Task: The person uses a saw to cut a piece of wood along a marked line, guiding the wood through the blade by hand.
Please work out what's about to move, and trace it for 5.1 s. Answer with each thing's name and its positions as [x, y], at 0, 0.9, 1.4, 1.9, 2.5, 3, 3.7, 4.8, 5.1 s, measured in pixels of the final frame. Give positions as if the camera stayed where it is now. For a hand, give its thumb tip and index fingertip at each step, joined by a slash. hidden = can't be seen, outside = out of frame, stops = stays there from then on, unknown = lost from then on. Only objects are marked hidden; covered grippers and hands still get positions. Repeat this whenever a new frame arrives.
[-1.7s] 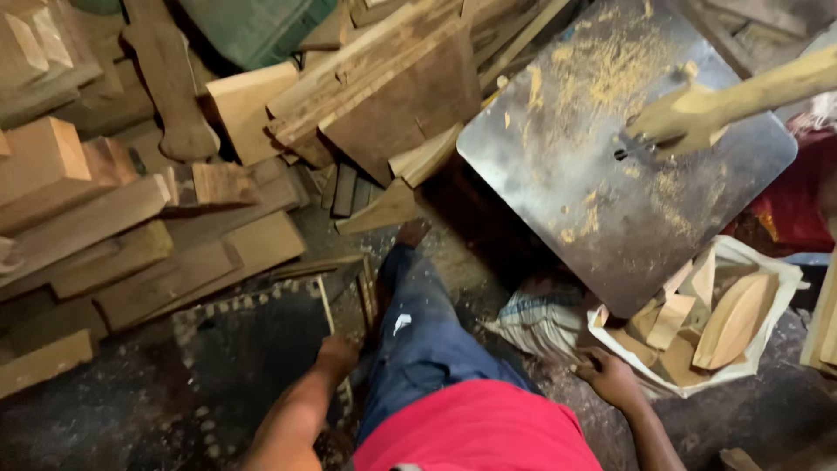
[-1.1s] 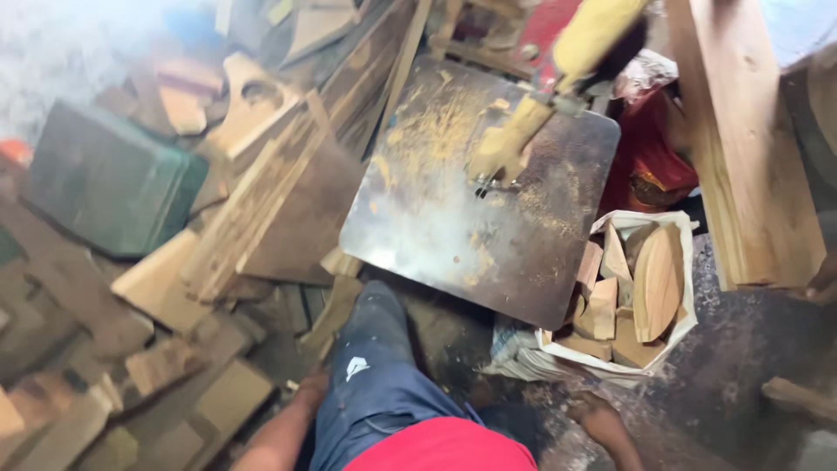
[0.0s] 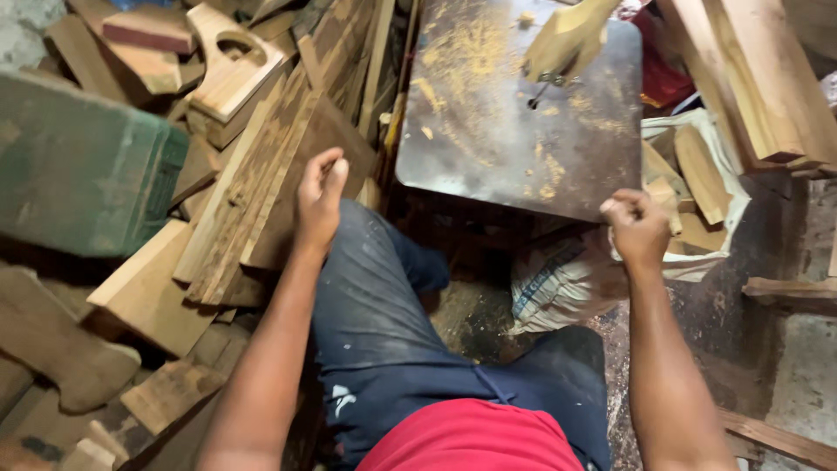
long wooden plank: [732, 72] [732, 72] [732, 72] [698, 60] [785, 255] [669, 380] [516, 368] [384, 341] [373, 296]
left hand: [340, 165]/[339, 151] [379, 85]/[380, 94] [366, 77]/[350, 94] [335, 168]/[341, 170] [633, 338]/[623, 325] [619, 280]/[609, 290] [470, 388]/[472, 379] [308, 367]/[290, 312] [244, 330]/[225, 278]
right hand: [608, 208]/[617, 200] [607, 128]/[630, 139] [599, 145]/[626, 147] [723, 130]/[696, 132] [758, 357]/[729, 352] outside outside/[656, 439] [564, 432]/[559, 378] [534, 372]/[521, 334]

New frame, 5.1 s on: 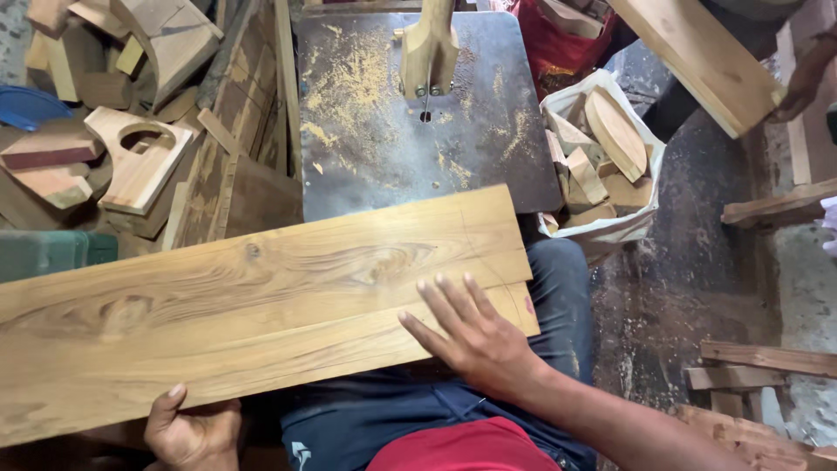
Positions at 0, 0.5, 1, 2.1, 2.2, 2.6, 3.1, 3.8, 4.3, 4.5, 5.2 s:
long wooden plank: [262, 317] [239, 209] [242, 184] [249, 180] stops
left hand: [182, 381]/[165, 343] [162, 265]/[162, 247] [104, 229]/[121, 205] [111, 224]/[126, 214] [113, 222]/[128, 212] [112, 226]/[128, 214] [110, 224]/[124, 211] [106, 222]/[119, 213] [106, 214]/[120, 206] [107, 211]/[119, 202] [101, 221]/[113, 212]
right hand: [442, 334]/[410, 304] [401, 250]/[371, 193] [391, 235]/[370, 168] [394, 224]/[372, 157] [394, 224]/[372, 156] [393, 223]/[371, 156] [395, 224]/[372, 157] [398, 219]/[370, 155] [404, 220]/[370, 155] stops

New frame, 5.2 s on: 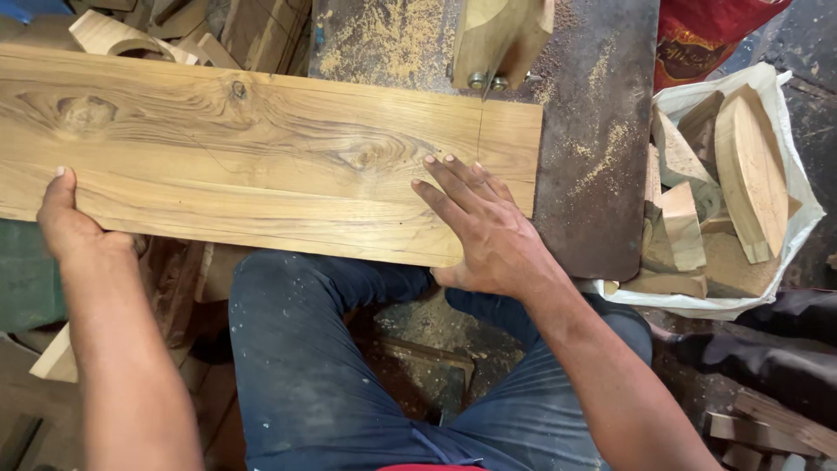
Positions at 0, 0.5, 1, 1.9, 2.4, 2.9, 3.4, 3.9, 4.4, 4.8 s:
right hand: [444, 274]/[417, 180] [442, 274]/[415, 179] [444, 276]/[416, 180] [439, 270]/[416, 174] [440, 271]/[422, 175] [444, 269]/[425, 175] [436, 272]/[470, 168] [433, 272]/[473, 174] [408, 278]/[416, 180] [391, 273]/[402, 169]

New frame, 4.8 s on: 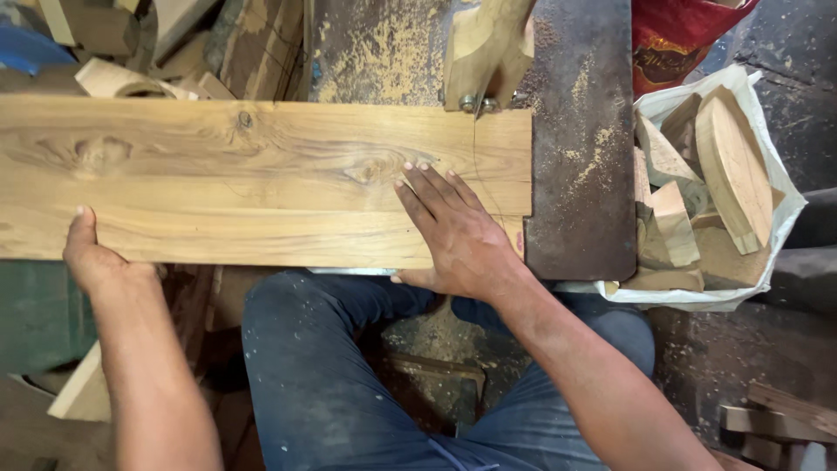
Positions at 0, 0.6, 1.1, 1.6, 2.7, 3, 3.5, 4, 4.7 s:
right hand: [398, 282]/[402, 182] [403, 279]/[399, 179] [405, 279]/[401, 178] [407, 279]/[399, 178] [419, 278]/[403, 179] [416, 275]/[403, 178] [416, 274]/[402, 175] [416, 272]/[403, 174] [414, 264]/[406, 167]

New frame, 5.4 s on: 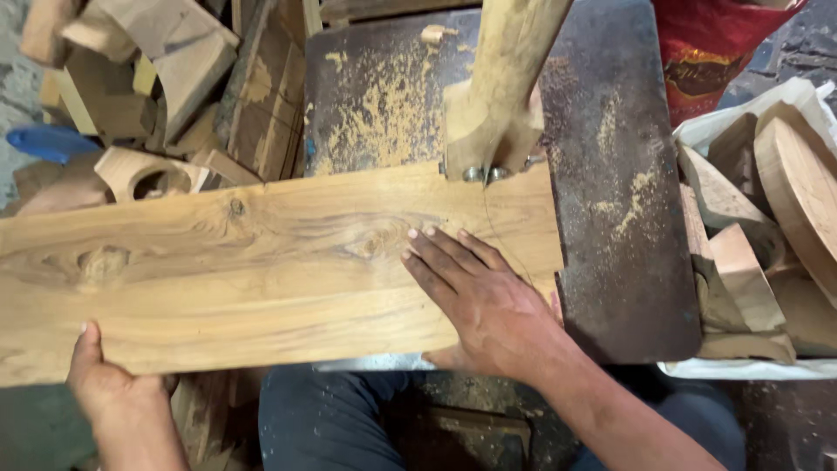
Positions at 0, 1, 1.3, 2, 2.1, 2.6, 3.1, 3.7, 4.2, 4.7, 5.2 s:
long wooden plank: [259, 275] [255, 273] [255, 266] [259, 266] [258, 263] [257, 263] [260, 263] [257, 259] stops
left hand: [86, 328]/[109, 302] [79, 321]/[100, 294] [83, 318]/[106, 293] [80, 310]/[99, 284] [80, 310]/[102, 283] [81, 308]/[101, 284] [85, 307]/[107, 283] [81, 307]/[100, 278] [148, 289]/[158, 274] stops
right hand: [427, 361]/[409, 250] [427, 360]/[406, 250] [427, 357]/[408, 249] [423, 352]/[405, 244] [425, 354]/[405, 245] [422, 348]/[403, 244] [423, 345]/[403, 243] stops

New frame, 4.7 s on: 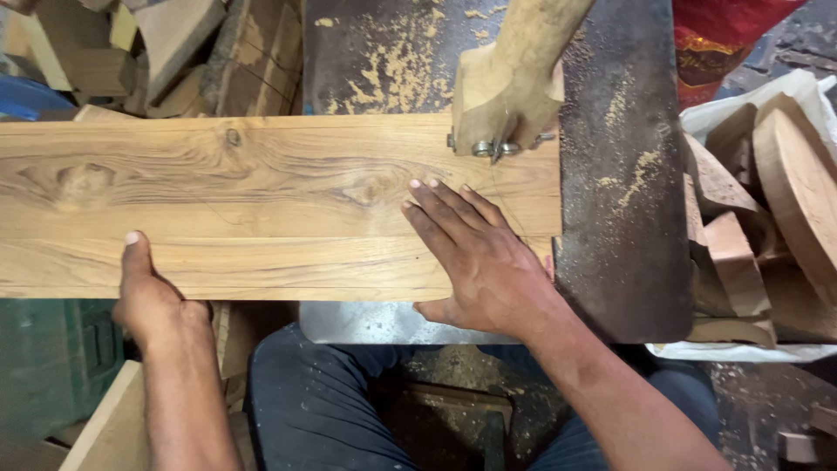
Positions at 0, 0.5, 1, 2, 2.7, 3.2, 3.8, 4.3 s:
long wooden plank: [252, 208] [255, 206] [267, 201] [262, 196] [261, 194] [257, 193] [259, 181] [260, 169]
left hand: [133, 232]/[145, 229] [132, 231]/[146, 225] [127, 229]/[143, 216] [128, 229]/[145, 217] [133, 223]/[146, 211] [127, 220]/[142, 210] [131, 202]/[142, 197] [135, 180]/[141, 177]
right hand: [423, 306]/[409, 200] [421, 304]/[410, 196] [420, 302]/[412, 192] [418, 299]/[410, 193] [397, 291]/[407, 191] [400, 291]/[405, 193] [408, 287]/[403, 193] [407, 280]/[404, 188]

